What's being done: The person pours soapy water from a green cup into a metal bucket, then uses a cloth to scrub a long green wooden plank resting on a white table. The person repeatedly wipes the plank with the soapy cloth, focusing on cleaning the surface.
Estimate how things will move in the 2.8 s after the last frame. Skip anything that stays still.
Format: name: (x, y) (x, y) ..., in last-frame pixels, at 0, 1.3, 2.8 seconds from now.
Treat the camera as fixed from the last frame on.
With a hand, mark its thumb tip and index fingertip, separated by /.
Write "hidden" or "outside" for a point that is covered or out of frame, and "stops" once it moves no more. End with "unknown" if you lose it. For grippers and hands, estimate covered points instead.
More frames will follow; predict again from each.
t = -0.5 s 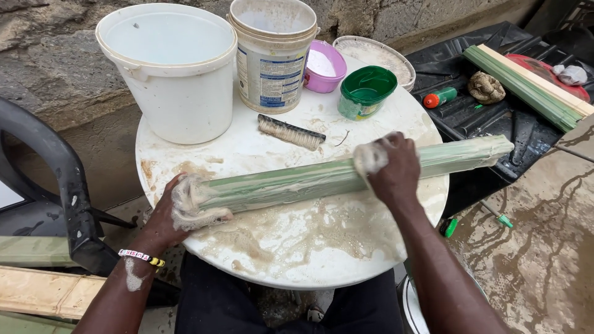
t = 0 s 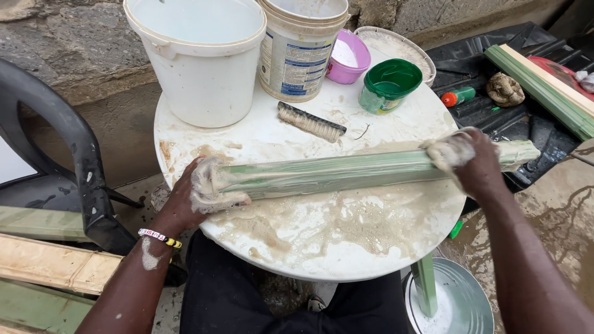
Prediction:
soapy scrubbing cloth: (449, 152) (244, 180) (214, 183)
right hand: (440, 157)/(438, 149) (251, 188)/(252, 175) (232, 180)/(231, 157)

